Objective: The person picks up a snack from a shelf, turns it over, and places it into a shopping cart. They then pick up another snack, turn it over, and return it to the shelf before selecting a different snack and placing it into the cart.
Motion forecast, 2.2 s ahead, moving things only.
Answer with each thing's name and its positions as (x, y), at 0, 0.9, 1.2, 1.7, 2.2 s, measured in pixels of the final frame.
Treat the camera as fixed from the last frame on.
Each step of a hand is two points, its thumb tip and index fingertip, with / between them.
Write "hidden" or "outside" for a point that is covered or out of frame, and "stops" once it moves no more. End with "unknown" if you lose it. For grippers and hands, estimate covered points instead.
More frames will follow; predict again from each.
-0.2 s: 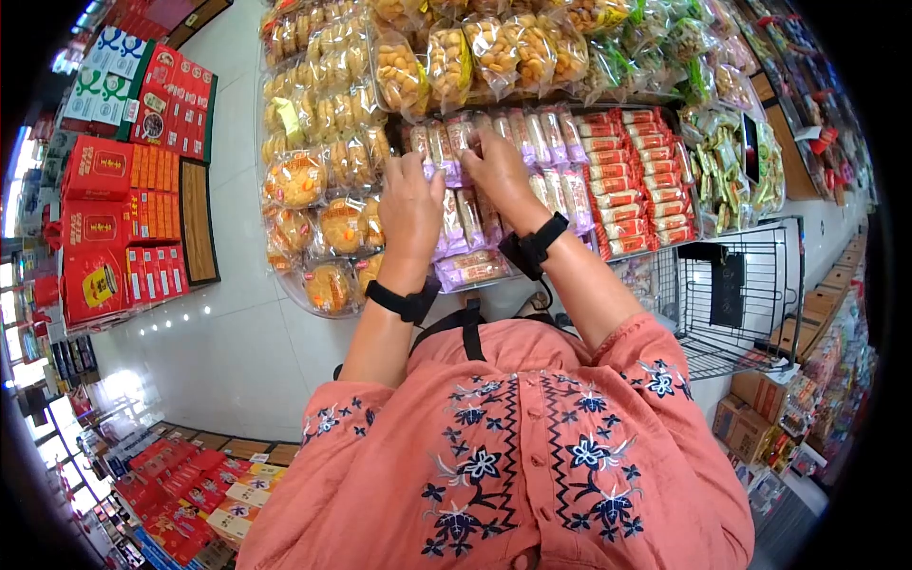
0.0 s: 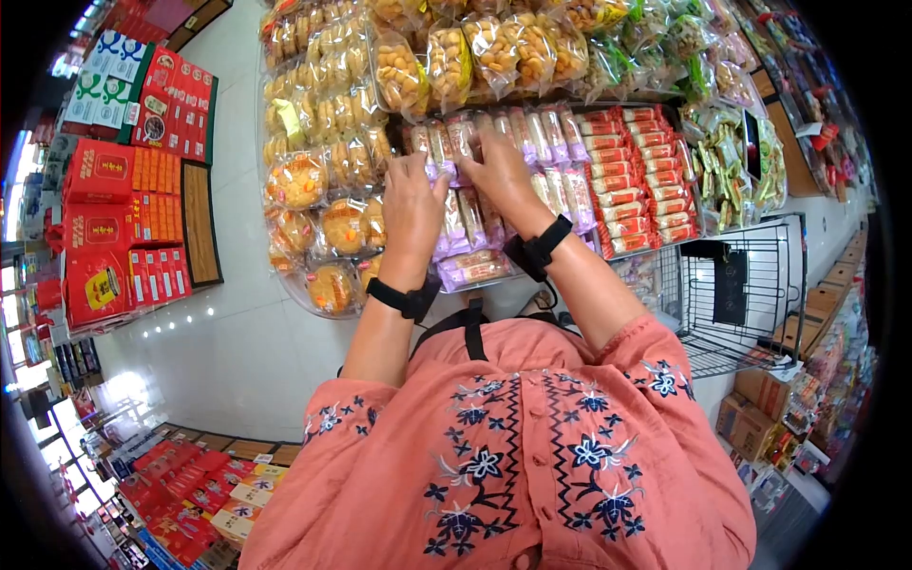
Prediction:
purple-edged clear snack packet: (465, 140) (537, 189) (605, 256) (640, 309) (621, 273)
left hand: (445, 178)/(422, 155) (460, 180)/(444, 157) (593, 258)/(592, 250) (624, 312)/(618, 302) (616, 317)/(607, 310)
right hand: (462, 155)/(477, 142) (530, 175)/(524, 169) (624, 236)/(612, 238) (648, 297)/(640, 297) (613, 271)/(610, 278)

